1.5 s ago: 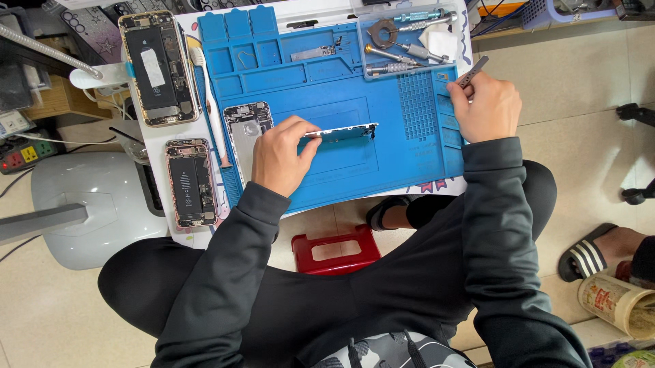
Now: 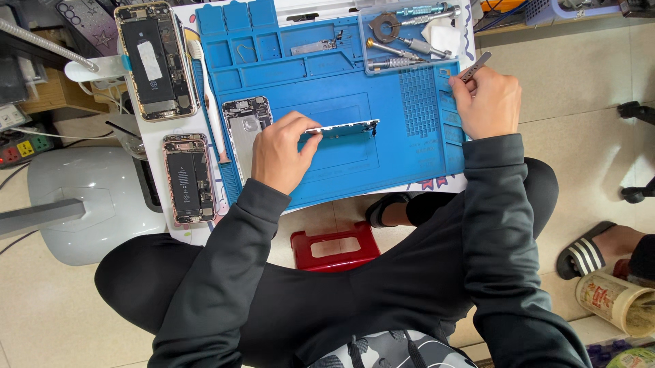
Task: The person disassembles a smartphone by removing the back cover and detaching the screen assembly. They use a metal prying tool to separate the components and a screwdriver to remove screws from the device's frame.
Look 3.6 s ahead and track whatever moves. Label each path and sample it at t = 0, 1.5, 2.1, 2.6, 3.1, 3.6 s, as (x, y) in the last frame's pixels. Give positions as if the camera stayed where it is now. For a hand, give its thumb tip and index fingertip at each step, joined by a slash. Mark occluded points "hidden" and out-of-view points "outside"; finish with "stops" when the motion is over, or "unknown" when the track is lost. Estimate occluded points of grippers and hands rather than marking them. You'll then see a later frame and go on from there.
metal tweezers: (472, 71) (473, 96) (474, 97) (472, 98) (475, 99) (471, 105)
right hand: (453, 78)/(465, 90) (455, 94)/(459, 95) (454, 94)/(458, 97) (453, 95)/(457, 97) (455, 96)/(459, 98) (458, 101)/(457, 97)

